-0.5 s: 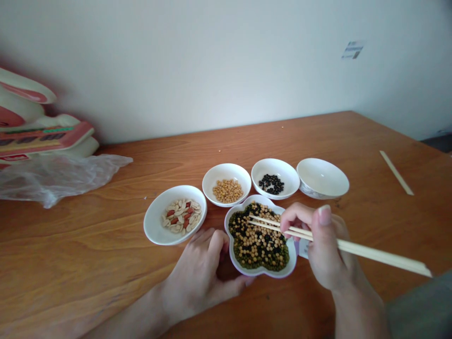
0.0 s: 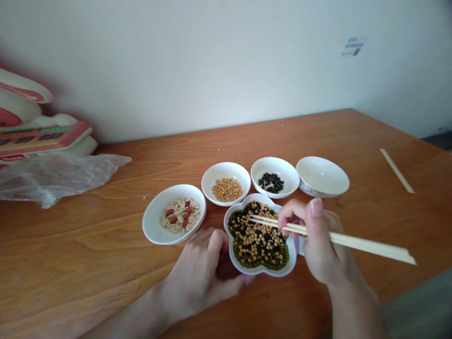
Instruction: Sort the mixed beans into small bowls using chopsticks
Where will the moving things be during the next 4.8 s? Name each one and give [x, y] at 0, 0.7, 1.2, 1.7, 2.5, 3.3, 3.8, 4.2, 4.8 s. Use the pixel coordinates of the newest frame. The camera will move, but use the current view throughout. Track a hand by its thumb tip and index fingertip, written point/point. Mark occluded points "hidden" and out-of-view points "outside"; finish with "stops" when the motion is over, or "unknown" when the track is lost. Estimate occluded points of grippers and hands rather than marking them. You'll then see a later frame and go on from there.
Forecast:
pair of wooden chopsticks: [328, 237] [347, 237] [333, 239] [335, 239] [356, 245] [339, 217] [337, 233] [337, 239] [320, 249]
right hand: [311, 204]/[284, 235] [362, 201]/[297, 230] [339, 202]/[278, 220] [338, 200]/[281, 222] [349, 216]/[302, 240] [326, 176]/[292, 218] [332, 195]/[289, 228] [328, 200]/[289, 235] [303, 212]/[278, 241]

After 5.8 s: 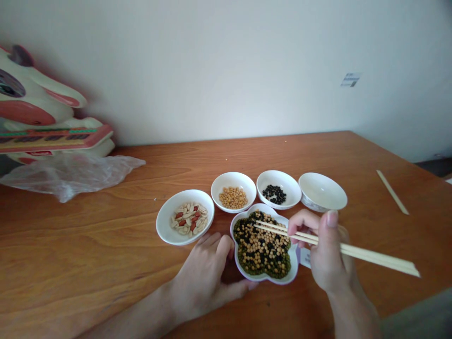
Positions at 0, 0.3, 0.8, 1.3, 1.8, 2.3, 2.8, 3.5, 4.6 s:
pair of wooden chopsticks: [332, 246] [328, 245] [331, 246] [326, 243] [345, 245] [337, 246] [335, 248] [327, 241] [330, 242]
right hand: [331, 215]/[292, 243] [321, 213]/[290, 243] [322, 213]/[293, 243] [313, 213]/[287, 241] [368, 218]/[298, 232] [356, 215]/[290, 231] [321, 216]/[294, 242] [317, 211]/[289, 237] [320, 212]/[292, 240]

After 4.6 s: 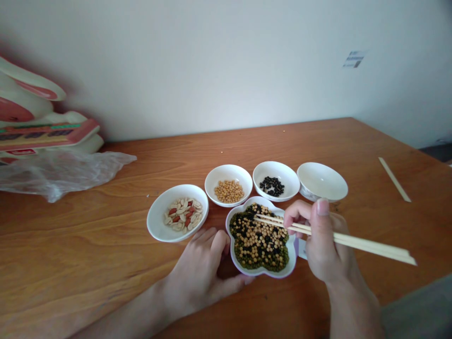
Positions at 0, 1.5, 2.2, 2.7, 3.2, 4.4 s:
pair of wooden chopsticks: [330, 236] [333, 238] [339, 237] [328, 234] [331, 234] [335, 237]
right hand: [318, 204]/[288, 234] [325, 205]/[289, 232] [334, 203]/[290, 229] [321, 202]/[287, 230] [321, 201]/[287, 230] [332, 202]/[289, 232]

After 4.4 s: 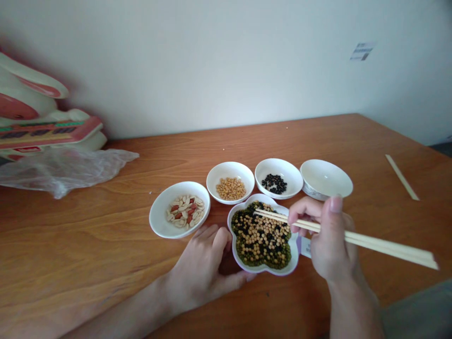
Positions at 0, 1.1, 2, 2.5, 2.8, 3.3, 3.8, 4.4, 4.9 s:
pair of wooden chopsticks: [340, 235] [333, 232] [335, 233] [334, 232] [339, 235] [336, 232] [352, 242] [329, 239] [329, 238]
right hand: [338, 200]/[291, 230] [323, 199]/[289, 227] [327, 199]/[290, 227] [328, 199]/[289, 228] [333, 200]/[290, 230] [326, 198]/[291, 228] [378, 210]/[299, 225] [337, 204]/[280, 222] [339, 205]/[279, 222]

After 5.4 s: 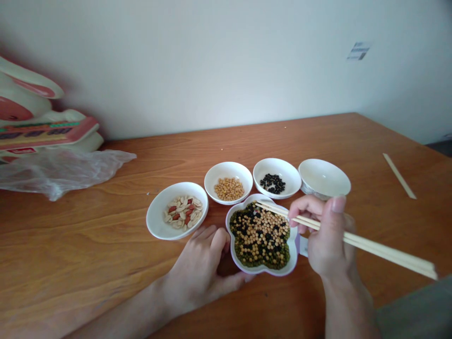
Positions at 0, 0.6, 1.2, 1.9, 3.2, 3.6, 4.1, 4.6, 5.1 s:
pair of wooden chopsticks: [338, 235] [329, 233] [332, 238] [331, 238] [340, 250] [332, 246] [329, 242] [328, 240] [361, 245]
right hand: [339, 199]/[290, 224] [320, 198]/[285, 223] [321, 203]/[287, 227] [322, 203]/[287, 227] [357, 216]/[283, 227] [349, 213]/[282, 227] [325, 210]/[282, 235] [319, 205]/[283, 233] [400, 218]/[308, 221]

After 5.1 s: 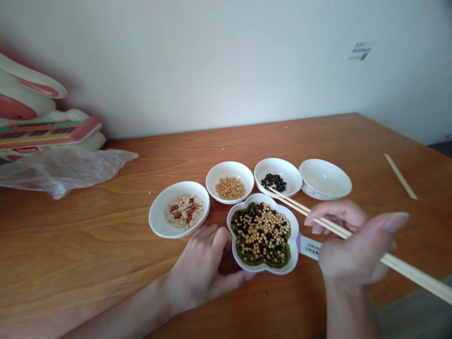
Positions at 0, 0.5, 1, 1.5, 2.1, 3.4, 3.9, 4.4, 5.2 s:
pair of wooden chopsticks: [362, 243] [359, 235] [323, 213] [322, 213] [336, 219] [329, 224] [330, 221] [326, 226] [318, 228]
left hand: [250, 272]/[231, 253] [251, 271]/[232, 252] [250, 268]/[232, 252] [251, 272]/[231, 252] [249, 270]/[230, 253] [244, 271]/[232, 248] [245, 263]/[231, 251] [235, 253]/[230, 252] [247, 267]/[230, 253]
right hand: [400, 217]/[309, 220] [372, 195]/[304, 211] [322, 185]/[287, 203] [320, 182]/[285, 204] [347, 184]/[298, 205] [331, 190]/[290, 222] [335, 186]/[294, 220] [333, 193]/[288, 223] [320, 198]/[282, 226]

